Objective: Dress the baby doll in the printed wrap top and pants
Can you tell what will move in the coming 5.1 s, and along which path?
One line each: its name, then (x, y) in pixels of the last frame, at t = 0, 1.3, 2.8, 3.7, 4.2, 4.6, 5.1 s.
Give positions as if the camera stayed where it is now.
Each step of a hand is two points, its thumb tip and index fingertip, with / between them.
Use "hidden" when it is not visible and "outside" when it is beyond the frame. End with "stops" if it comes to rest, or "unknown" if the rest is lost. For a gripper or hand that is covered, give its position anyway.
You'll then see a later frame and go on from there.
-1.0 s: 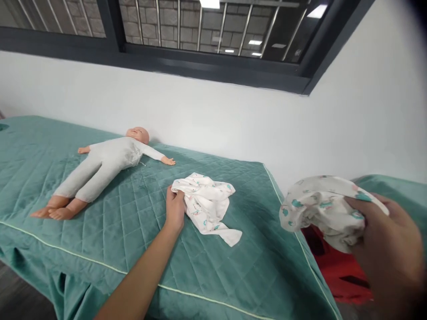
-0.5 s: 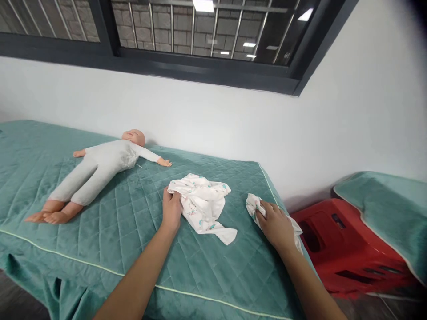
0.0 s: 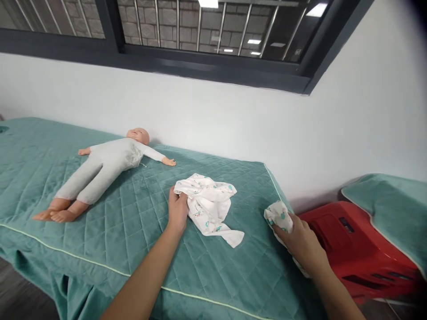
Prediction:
printed white wrap top: (207, 204) (227, 204) (206, 198) stops
printed white baby pants: (286, 229) (295, 236) stops
left hand: (187, 189)/(184, 184) (167, 171)/(172, 164) (198, 178)/(192, 169) (198, 182)/(189, 174) (198, 176)/(193, 168) (198, 176)/(193, 169) (199, 183)/(191, 174)
right hand: (274, 222)/(284, 213) (288, 186)/(269, 182) (215, 182)/(222, 172) (212, 186)/(221, 178) (215, 181)/(223, 173) (214, 181)/(221, 174) (211, 189)/(219, 180)

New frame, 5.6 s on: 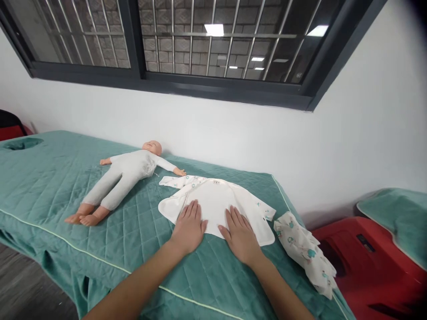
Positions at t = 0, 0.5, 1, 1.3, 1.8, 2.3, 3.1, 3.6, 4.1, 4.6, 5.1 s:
left hand: (205, 219)/(200, 205) (192, 230)/(189, 232) (170, 185)/(168, 179) (170, 179)/(170, 174) (164, 181)/(164, 177) (163, 182)/(164, 179) (162, 182)/(164, 181) (181, 198)/(187, 193) (189, 186)/(192, 183) (183, 187)/(187, 182) (186, 179)/(186, 185)
right hand: (220, 225)/(226, 210) (226, 263)/(229, 238) (201, 222)/(203, 208) (187, 193)/(192, 184) (190, 189)/(195, 182) (258, 198)/(260, 198) (215, 198)/(219, 189) (217, 194)/(221, 187) (220, 191)/(220, 191) (221, 194)/(223, 194) (220, 197)/(221, 195)

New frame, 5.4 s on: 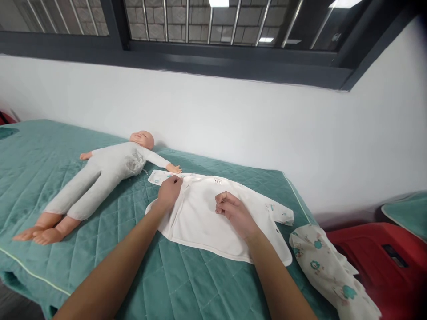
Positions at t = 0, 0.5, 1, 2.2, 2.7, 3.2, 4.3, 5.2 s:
baby doll with white cloth body: (116, 164) (116, 164) (116, 164) (116, 164) (116, 164) (117, 160) (225, 200) (224, 205)
printed white wrap top: (212, 216) (213, 214) (215, 215) (200, 205) (200, 205) (200, 205) (200, 205) (191, 214)
left hand: (181, 178)/(181, 185) (197, 187)/(201, 183) (204, 189)/(202, 175) (193, 251)/(207, 230) (86, 174)/(85, 168) (98, 156)/(110, 168) (210, 203)/(211, 201) (183, 187)/(184, 187)
right hand: (220, 204)/(220, 203) (215, 204)/(212, 196) (230, 198)/(234, 187) (202, 226)/(203, 206) (147, 151)/(153, 143) (126, 134)/(134, 138) (228, 166)/(231, 164) (191, 180)/(191, 175)

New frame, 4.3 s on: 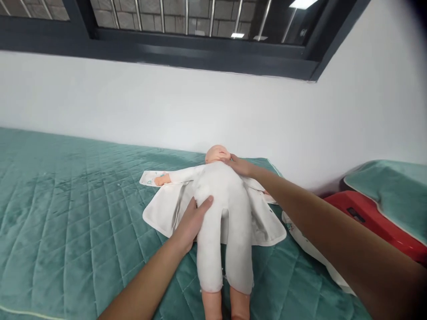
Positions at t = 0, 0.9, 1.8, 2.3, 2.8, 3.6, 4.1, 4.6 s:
baby doll with white cloth body: (222, 191) (221, 196) (231, 199) (228, 199) (227, 198) (225, 193) (221, 191) (216, 190)
left hand: (210, 196)/(209, 194) (178, 185)/(179, 184) (163, 178)/(165, 177) (177, 180)/(180, 183) (183, 180)/(185, 182) (182, 183)/(179, 186) (205, 160)/(206, 163) (206, 172)/(199, 169)
right hand: (221, 158)/(222, 157) (186, 177)/(184, 171) (189, 177)/(196, 172) (189, 178)/(197, 174) (188, 175)/(189, 167) (250, 179)/(249, 181) unknown

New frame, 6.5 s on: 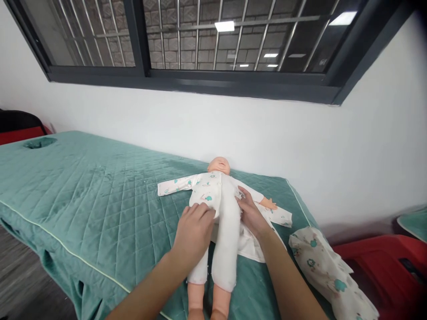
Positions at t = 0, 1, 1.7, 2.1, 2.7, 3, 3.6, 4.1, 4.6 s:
printed white wrap top: (207, 193) (206, 203) (206, 203) (206, 203) (206, 203) (207, 202) (211, 196) (246, 230) (249, 233)
left hand: (209, 216)/(215, 218) (169, 188)/(164, 178) (167, 187)/(165, 179) (169, 191)/(171, 184) (185, 231)/(194, 219) (185, 232)/(192, 230) (209, 200)/(214, 199) (262, 198)/(261, 196) (258, 198)/(262, 192)

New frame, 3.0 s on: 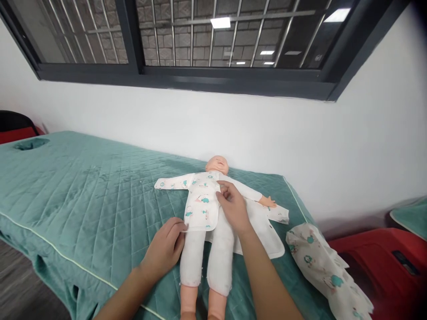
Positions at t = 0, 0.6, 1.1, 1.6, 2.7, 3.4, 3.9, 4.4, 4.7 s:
printed white wrap top: (204, 201) (208, 194) (243, 228) (247, 230) (249, 217) (241, 205) (229, 201) (214, 195) (212, 197)
left hand: (181, 232)/(189, 230) (205, 199)/(210, 198) (258, 196)/(258, 193) (255, 195)/(258, 189) (253, 201)/(252, 198) unknown
right hand: (219, 192)/(217, 183) (235, 186)/(232, 180) (270, 199)/(268, 203) (253, 202)/(263, 210) (285, 186)/(291, 195) (240, 181)/(243, 176) (236, 192)/(228, 173) (212, 209)/(199, 198) (212, 227)/(191, 224)

